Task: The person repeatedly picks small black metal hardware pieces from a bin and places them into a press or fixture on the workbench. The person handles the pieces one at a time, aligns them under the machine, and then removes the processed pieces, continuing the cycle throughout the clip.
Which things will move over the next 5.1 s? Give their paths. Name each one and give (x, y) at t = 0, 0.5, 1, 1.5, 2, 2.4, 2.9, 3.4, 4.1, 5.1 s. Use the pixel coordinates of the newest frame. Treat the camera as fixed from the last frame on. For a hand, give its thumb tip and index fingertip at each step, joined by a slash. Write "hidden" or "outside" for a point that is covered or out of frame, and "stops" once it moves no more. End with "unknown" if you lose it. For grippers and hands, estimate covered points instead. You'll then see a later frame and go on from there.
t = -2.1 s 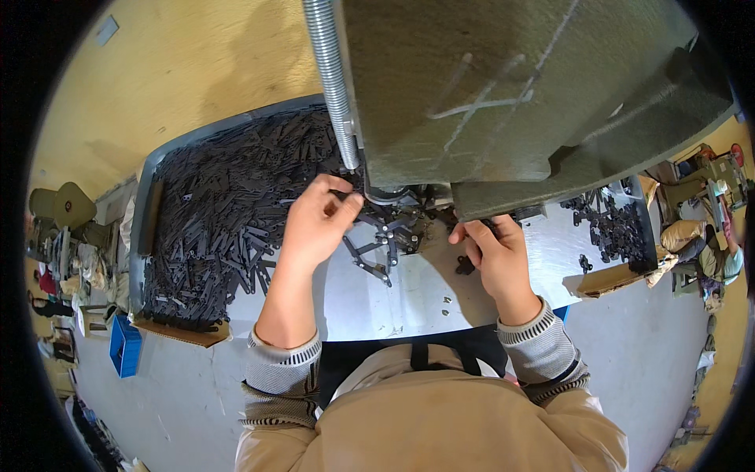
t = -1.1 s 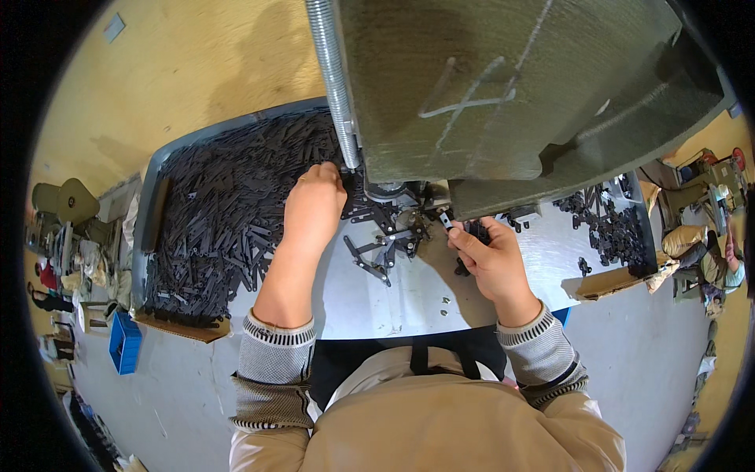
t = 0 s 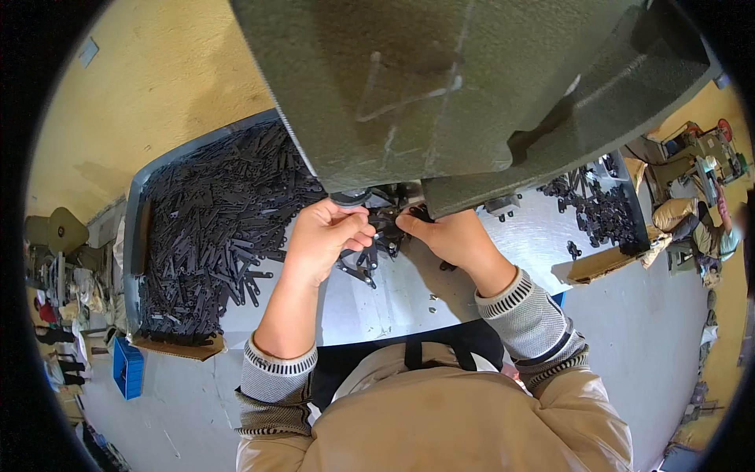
handful of small black brackets: (420, 215) (464, 266) (448, 234) (421, 220) (464, 244) (463, 249) (465, 252) (463, 233) (451, 229) (468, 246)
flat black metal strip: (373, 215) (378, 220) (349, 206) (361, 213) hidden hidden hidden hidden hidden hidden
flat black metal strip: hidden hidden hidden hidden hidden hidden (307, 211) (335, 202) (367, 214) (380, 223)
left hand: (363, 214)/(363, 213) (362, 210)/(362, 212) (324, 198)/(323, 193) (331, 205)/(331, 198) (291, 195)/(287, 186) (307, 189)/(314, 168) (321, 207)/(319, 199) (337, 205)/(337, 192) (378, 220)/(373, 213) (366, 222)/(366, 222)
right hand: (404, 221)/(408, 207) (447, 273)/(468, 258) (423, 244)/(426, 226) (404, 227)/(404, 210) (453, 220)/(444, 220) (458, 219)/(454, 223) (452, 225)/(451, 227) (441, 226)/(442, 228) (428, 223)/(427, 241) (454, 243)/(456, 236)

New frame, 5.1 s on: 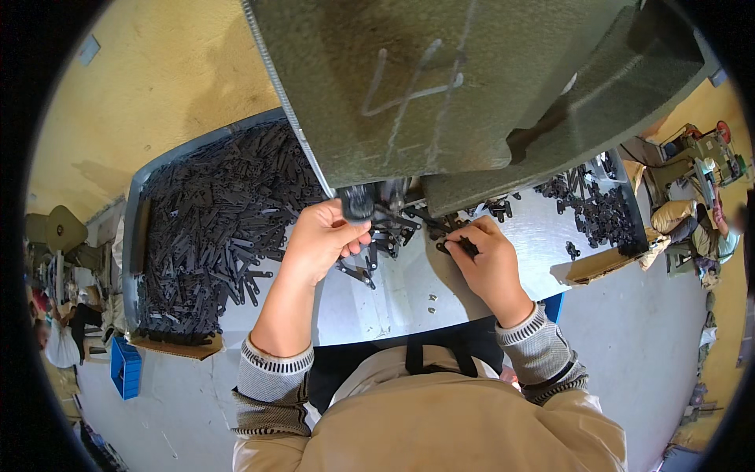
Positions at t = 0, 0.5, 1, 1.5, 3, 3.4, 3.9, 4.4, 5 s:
handful of small black brackets: (467, 247) (422, 219) (426, 217) (456, 228) (456, 230) (451, 227) (448, 225) (449, 224) (458, 232)
flat black metal strip: (380, 223) (347, 207) (361, 216) hidden hidden hidden hidden hidden hidden
left hand: (366, 222)/(366, 222) (318, 201)/(318, 194) (333, 215)/(334, 200) (321, 213)/(316, 211) (373, 226)/(369, 217) (378, 218)/(377, 203) (376, 216)/(373, 213) (367, 222)/(367, 223) (358, 210)/(359, 214)
right hand: (454, 244)/(456, 236) (403, 220)/(405, 209) (409, 219)/(409, 208) (434, 217)/(429, 223) (427, 229)/(421, 229) (421, 220)/(419, 241) (418, 218)/(419, 229) (421, 219)/(425, 224) (445, 230)/(448, 222)

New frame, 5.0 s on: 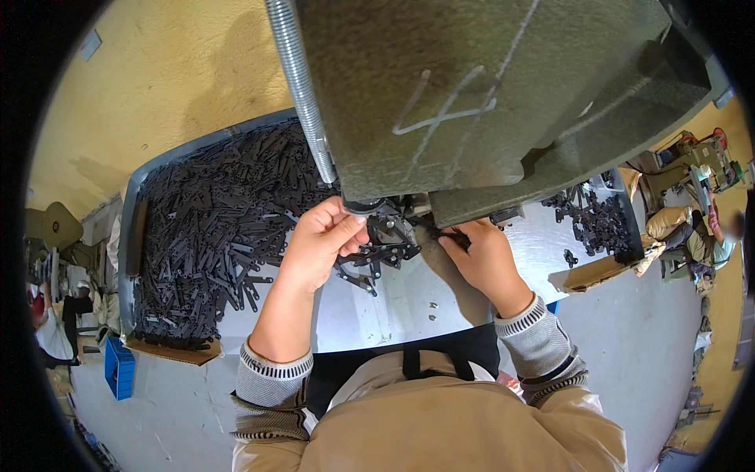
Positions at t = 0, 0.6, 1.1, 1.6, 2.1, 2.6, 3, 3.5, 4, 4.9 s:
handful of small black brackets: (459, 240) (425, 228) (446, 228) (468, 229) (461, 230) (460, 231) (455, 233) (440, 233) (496, 251) (488, 249)
flat black metal strip: hidden hidden hidden hidden hidden (359, 220) (367, 229) (379, 227) stops
left hand: (360, 217)/(361, 221) (335, 211)/(338, 205) (329, 228)/(323, 226) (326, 251)/(322, 244) (314, 225)/(312, 200) (375, 222)/(367, 223) (383, 231)/(376, 226) (368, 228)/(367, 226) stops
right hand: (446, 238)/(448, 230) (411, 229)/(415, 217) (444, 217)/(436, 222) (441, 219)/(433, 225) (433, 223)/(430, 227) (432, 225)/(429, 225) (426, 227)/(421, 227) (421, 230)/(422, 232) (480, 253)/(481, 242) (470, 246)/(472, 239)

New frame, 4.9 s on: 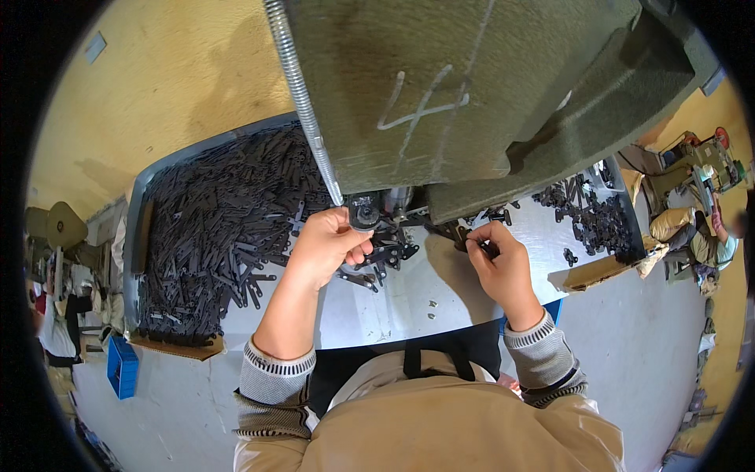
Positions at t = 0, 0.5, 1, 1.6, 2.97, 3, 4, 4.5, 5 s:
handful of small black brackets: (487, 248) (468, 243) (469, 249) (423, 230) hidden hidden (422, 249) (406, 273) (416, 347)
cluster of riveted black hinge arms: (381, 253) (381, 253) (381, 253) (381, 253) (381, 253) (381, 253) (382, 264) (373, 299) (376, 363)
flat black metal strip: (380, 230) (381, 228) (381, 221) (363, 217) (355, 215) (355, 215) hidden hidden hidden
left hand: (369, 228)/(369, 231) (371, 233)/(370, 237) (370, 229)/(369, 232) (328, 209)/(329, 203) (340, 206)/(341, 202) (339, 206)/(341, 202) (363, 283)/(364, 276) (354, 318)/(355, 300) (303, 267)/(288, 239)
right hand: (470, 245)/(471, 238) (448, 241)/(449, 234) (449, 247)/(451, 241) (401, 227)/(400, 218) (441, 203)/(433, 217) (442, 202)/(434, 217) (410, 256)/(409, 242) (395, 278)/(401, 264) (403, 352)/(406, 344)

